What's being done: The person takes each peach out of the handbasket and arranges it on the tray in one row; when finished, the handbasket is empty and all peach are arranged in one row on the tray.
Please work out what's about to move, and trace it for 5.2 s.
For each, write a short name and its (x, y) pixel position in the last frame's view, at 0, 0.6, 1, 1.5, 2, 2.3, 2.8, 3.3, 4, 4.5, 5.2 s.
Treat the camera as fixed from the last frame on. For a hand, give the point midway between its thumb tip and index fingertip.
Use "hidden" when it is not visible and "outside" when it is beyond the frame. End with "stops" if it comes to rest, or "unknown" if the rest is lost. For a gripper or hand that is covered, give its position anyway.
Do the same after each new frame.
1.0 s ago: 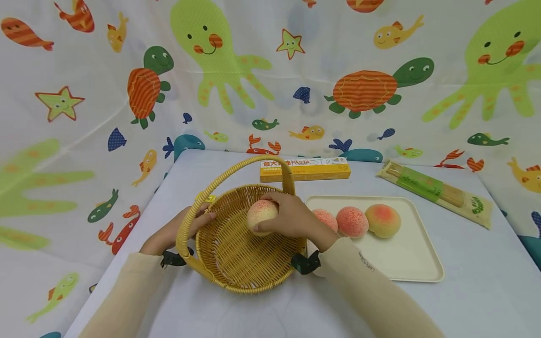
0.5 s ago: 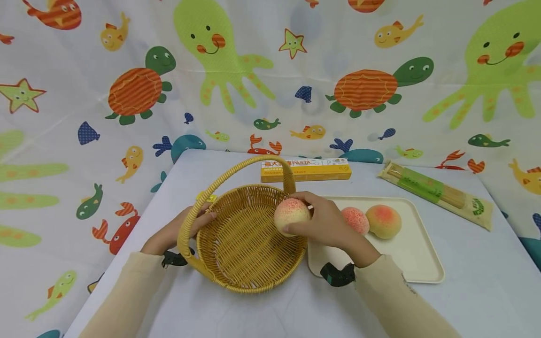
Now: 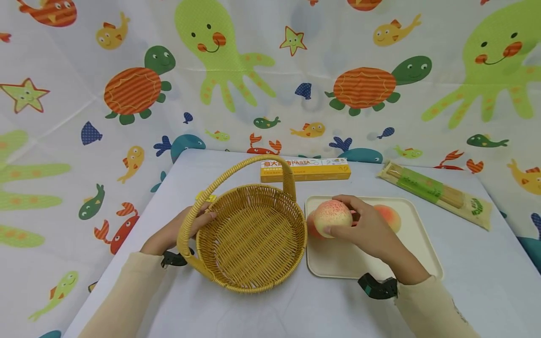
pink and pale yellow peach: (332, 219) (375, 215) (397, 214) (415, 212) (419, 211) (418, 214) (417, 217) (414, 220) stops
right hand: (324, 214) (367, 207) (390, 206) (410, 204) (416, 204) (416, 207) (415, 210) (412, 215) stops

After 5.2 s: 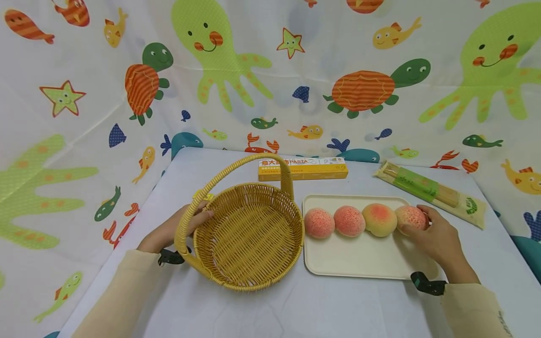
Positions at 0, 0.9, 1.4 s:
left hand: (211, 214) (206, 206) (197, 191)
right hand: (408, 216) (421, 212) (435, 219)

